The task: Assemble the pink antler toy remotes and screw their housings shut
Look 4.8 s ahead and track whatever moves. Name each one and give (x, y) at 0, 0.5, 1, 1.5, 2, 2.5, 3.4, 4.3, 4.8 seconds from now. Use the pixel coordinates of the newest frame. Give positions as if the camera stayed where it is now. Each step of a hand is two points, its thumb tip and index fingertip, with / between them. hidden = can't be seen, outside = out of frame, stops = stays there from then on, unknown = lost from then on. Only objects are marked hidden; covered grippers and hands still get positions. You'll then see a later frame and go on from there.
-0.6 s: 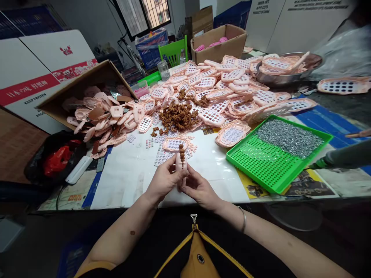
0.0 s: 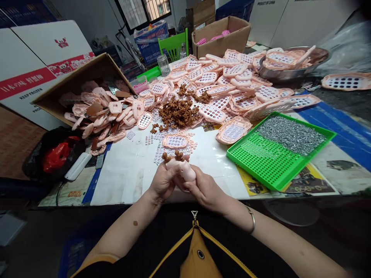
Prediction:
pink toy remote back housing with brown antlers: (182, 170) (192, 168) (206, 161) (194, 160) (186, 162) (186, 159) (226, 188) (228, 189) (231, 189)
electric screwdriver: (338, 176) (338, 176) (338, 176) (338, 176) (338, 176) (338, 176) hidden (366, 126) (314, 136)
left hand: (180, 165)/(182, 160) (195, 171)/(194, 159) (209, 168)/(201, 152) (198, 164)/(192, 160) (184, 154)/(187, 162) (182, 156)/(185, 154) (241, 182)/(237, 180) (242, 183)/(237, 182) (244, 185)/(240, 180)
right hand: (185, 184)/(180, 174) (198, 172)/(191, 164) (214, 160)/(203, 154) (202, 154)/(196, 159) (189, 160)/(189, 165) (185, 171)/(186, 160) outside (315, 140)/(334, 124) (355, 147)/(338, 169)

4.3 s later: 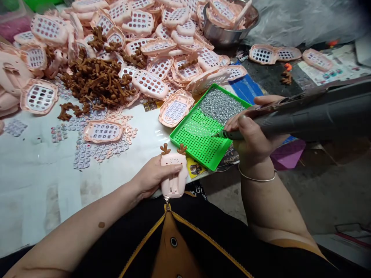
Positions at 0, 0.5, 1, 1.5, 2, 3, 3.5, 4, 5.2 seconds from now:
pink toy remote back housing with brown antlers: (173, 175) (176, 174) (177, 173) (176, 175) (177, 179) (178, 174) (179, 174) (179, 174) (168, 159)
electric screwdriver: (299, 117) hidden hidden (252, 177) hidden hidden hidden hidden hidden
left hand: (185, 167)/(182, 164) (186, 169)/(184, 161) (188, 167)/(187, 159) (189, 169)/(185, 161) (186, 186)/(187, 176) (189, 177)/(187, 168) (191, 176)/(189, 165) (188, 175)/(186, 165) (171, 151)/(171, 145)
right hand: (240, 120)/(253, 101) (275, 138)/(255, 156) (225, 172)/(239, 144) (192, 175)/(204, 176) (262, 129)/(277, 116) (250, 179)/(266, 158) (185, 174)/(192, 170) unknown

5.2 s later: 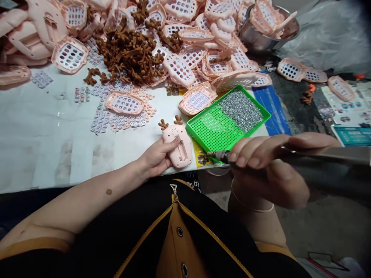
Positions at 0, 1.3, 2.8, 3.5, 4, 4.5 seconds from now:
pink toy remote back housing with brown antlers: (177, 145) (175, 144) (180, 141) (180, 147) (160, 166) (171, 140)
electric screwdriver: (304, 164) (330, 140) (279, 185) (300, 175) (318, 163) (343, 146)
left hand: (182, 138)/(182, 134) (178, 136)/(179, 132) (183, 132)/(182, 129) (187, 146)/(188, 139) (168, 181)/(173, 161) (166, 157)/(166, 150)
right hand: (274, 162)/(298, 146) (285, 132)/(308, 116) (200, 176)/(213, 171) (287, 197)/(309, 157) unknown

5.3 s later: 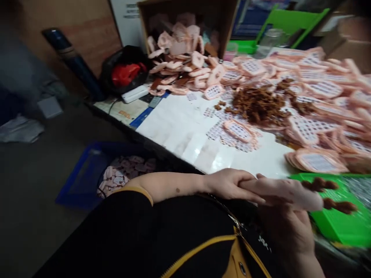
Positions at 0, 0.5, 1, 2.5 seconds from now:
pink toy remote back housing with brown antlers: (284, 193) (204, 133) hidden hidden
left hand: (267, 205)/(253, 192) (204, 144)/(206, 137) unknown

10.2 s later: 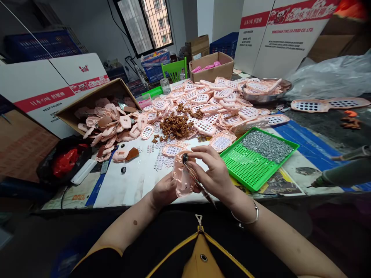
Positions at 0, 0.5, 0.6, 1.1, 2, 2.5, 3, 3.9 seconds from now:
pink back housing without antlers: (185, 174) (184, 174) (184, 174) (184, 175) (186, 181) (185, 186) (174, 175) (182, 189)
green and brown circuit board with wired speaker: (208, 196) (204, 194) (203, 193) (200, 191) (203, 192) (199, 197) (192, 184) (198, 173)
left hand: (178, 182)/(195, 177) (180, 182)/(194, 177) (181, 184)/(194, 179) (177, 184)/(194, 176) (184, 183)/(192, 175) (188, 177)/(192, 170) (174, 164)/(177, 163) (185, 174)/(188, 174)
right hand: (191, 161)/(187, 156) (191, 163)/(188, 158) (192, 163)/(187, 159) (192, 164)/(185, 162) (183, 170)/(184, 168) (182, 172)/(183, 171) (191, 183)/(187, 171) (201, 167)/(196, 157)

